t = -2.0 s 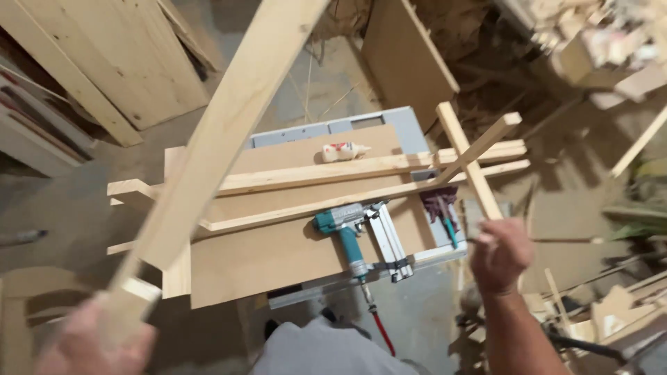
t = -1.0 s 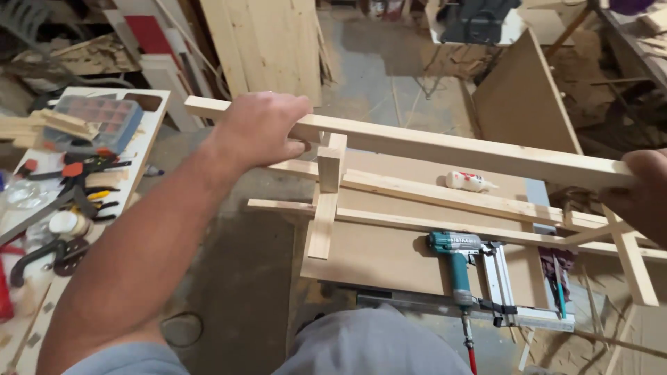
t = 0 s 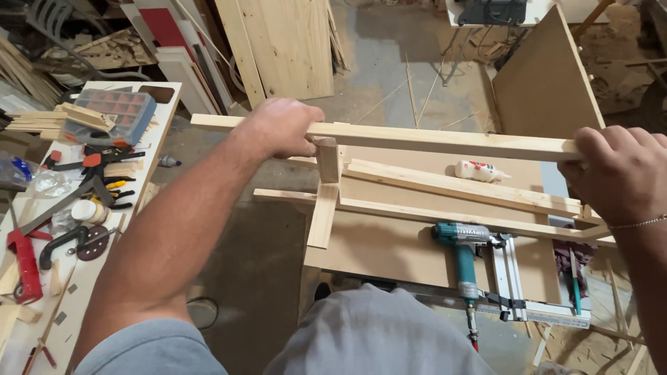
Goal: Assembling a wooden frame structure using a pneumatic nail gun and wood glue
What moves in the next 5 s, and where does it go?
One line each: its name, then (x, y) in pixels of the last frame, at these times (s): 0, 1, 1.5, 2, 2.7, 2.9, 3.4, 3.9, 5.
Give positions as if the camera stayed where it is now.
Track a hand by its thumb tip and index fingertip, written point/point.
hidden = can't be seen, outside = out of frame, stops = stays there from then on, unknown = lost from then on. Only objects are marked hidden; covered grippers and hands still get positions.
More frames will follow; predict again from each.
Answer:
long pine rail: (469, 145) (478, 146) (524, 158) (523, 160) (525, 163) (522, 162) (522, 161) (520, 159) (548, 164)
left hand: (310, 148)/(311, 132) (310, 147)/(309, 138) (318, 152)/(306, 140) (320, 153)/(317, 144) (318, 156)/(316, 142) (316, 158)/(312, 143) (315, 162)/(305, 144) (313, 159)/(302, 143) (440, 177)/(425, 152)
right hand: (581, 154)/(588, 152) (571, 162)/(581, 156) (578, 166)/(578, 158) (573, 168)/(580, 159) outside outside outside outside outside

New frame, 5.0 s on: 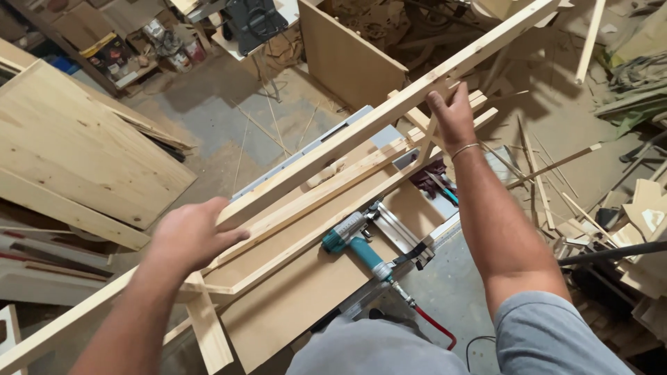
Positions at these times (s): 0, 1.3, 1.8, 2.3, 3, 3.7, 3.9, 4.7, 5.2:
long pine rail: (318, 156) (343, 147) (339, 148) (280, 177) (229, 201) (224, 204) (223, 203) (216, 208) (217, 209)
left hand: (247, 235)/(224, 221) (285, 204)/(266, 194) (288, 201)/(268, 194) (278, 198)/(251, 189) (108, 300)/(69, 280) (116, 298)/(121, 274) (113, 300)/(115, 278) (104, 313)/(97, 296) (108, 314)/(100, 297)
right hand: (426, 96)/(441, 86) (429, 113)/(430, 113) (421, 130)/(431, 120) (358, 127)/(353, 108) (162, 264)/(146, 238) (143, 279)/(158, 249) (150, 274)/(161, 246) (2, 252)/(58, 269) (21, 262)/(76, 277)

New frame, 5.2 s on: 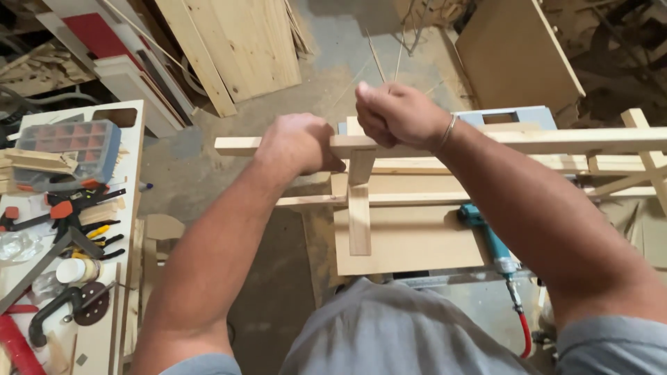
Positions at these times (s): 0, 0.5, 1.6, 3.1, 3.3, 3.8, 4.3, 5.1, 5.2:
long pine rail: (526, 142) (517, 139) (507, 142) (515, 139) (513, 140) (514, 141) (499, 135) (472, 139) (471, 139)
wooden frame with cross-shaped ends: (464, 197) (464, 197) (464, 197) (464, 197) (464, 197) (464, 197) (468, 192) (479, 189) (482, 189)
left hand: (347, 174)/(326, 154) (351, 163)/(336, 144) (355, 156)/(353, 144) (644, 155)/(622, 136) (642, 156)/(620, 136) (642, 158)/(621, 139) (666, 152)/(646, 135) outside outside
right hand: (356, 88)/(381, 129) (369, 163)/(389, 136) (367, 168)/(388, 146) outside outside outside outside outside outside

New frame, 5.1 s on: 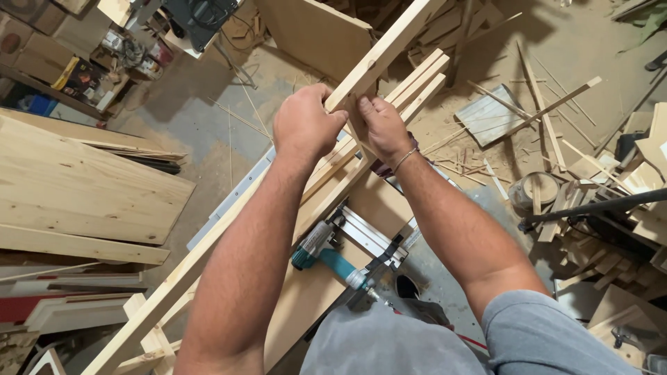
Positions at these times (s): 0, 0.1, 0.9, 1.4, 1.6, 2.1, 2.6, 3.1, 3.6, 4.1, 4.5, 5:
long pine rail: (261, 193) (260, 193) (265, 184) (263, 186) (264, 185) (264, 186) (264, 186) (262, 188) (262, 188) (271, 184) (272, 179) (283, 163)
wooden frame with cross-shaped ends: (304, 221) (304, 221) (316, 213) (319, 210) (319, 212) (318, 213) (322, 209) (258, 268) (194, 314) stops
left hand: (342, 116)/(337, 108) (340, 117)/(336, 108) (341, 111)/(330, 112) (348, 118)/(334, 117) (349, 119)/(334, 118) (352, 120)/(337, 117) (348, 141)/(319, 119) (156, 282)/(153, 279) outside (71, 372)/(68, 355) outside/(67, 363) (90, 359)/(86, 341)
right hand: (362, 101)/(354, 111) (365, 101)/(357, 111) (357, 101)/(351, 114) (341, 123)/(349, 127) (340, 124)/(351, 139) (344, 123)/(349, 138) (336, 134)/(346, 121) (343, 126)/(350, 123) unknown

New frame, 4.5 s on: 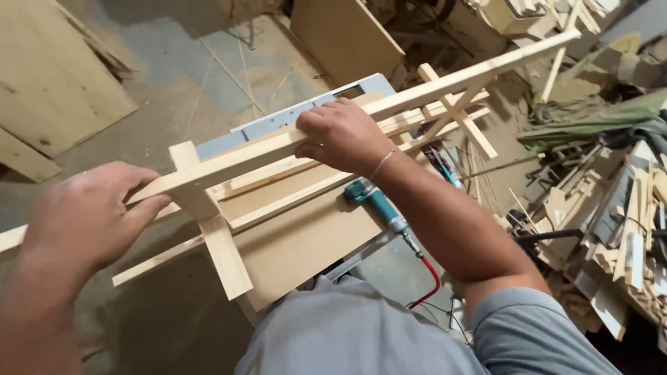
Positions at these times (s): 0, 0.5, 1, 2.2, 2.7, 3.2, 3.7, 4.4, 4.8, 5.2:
long pine rail: (354, 118) (378, 108) (375, 108) (372, 107) (373, 100) (377, 103) (384, 108) (384, 109) (381, 108) (377, 106)
left hand: (161, 199)/(155, 188) (218, 186)/(208, 167) (203, 187)/(206, 177) (215, 179)/(207, 171) (208, 178)/(207, 166) (230, 193)/(221, 185) (225, 186)/(223, 172) (231, 188)/(226, 175) (226, 210)/(221, 212) (213, 204)/(181, 186)
right hand: (297, 152)/(311, 134) (293, 165)/(294, 141) (254, 173)/(245, 153) (251, 172)/(252, 156) (249, 170)/(252, 153) (248, 169)/(250, 153) (255, 174)/(253, 156) (256, 176)/(252, 156) (262, 180)/(251, 151) (263, 176)/(252, 147)

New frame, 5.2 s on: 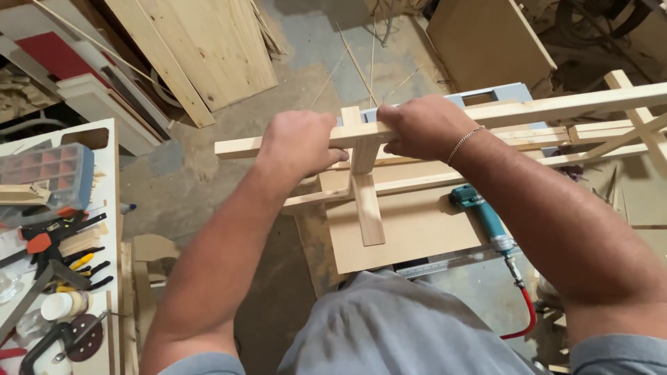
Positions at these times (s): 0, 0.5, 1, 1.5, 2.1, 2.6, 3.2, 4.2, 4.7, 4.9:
long pine rail: (516, 112) (512, 113) (529, 113) (499, 114) (433, 124) (417, 122) (427, 121) (429, 125) (447, 115) (446, 116)
left hand: (344, 159)/(324, 137) (348, 168)/(322, 141) (342, 164)/(320, 139) (329, 156)/(342, 123) (321, 162)/(338, 132) (318, 160)/(333, 132) (313, 160)/(327, 132) (312, 168)/(321, 137) (313, 162)/(321, 132) (312, 162)/(320, 133)
right hand: (390, 148)/(388, 119) (390, 146)/(386, 120) (397, 138)/(400, 118) (363, 178)/(395, 143) (359, 170)/(369, 144) (334, 170)/(342, 148) (351, 162)/(351, 136) (346, 176)/(350, 144) (345, 183)/(349, 153) (337, 170)/(357, 144)

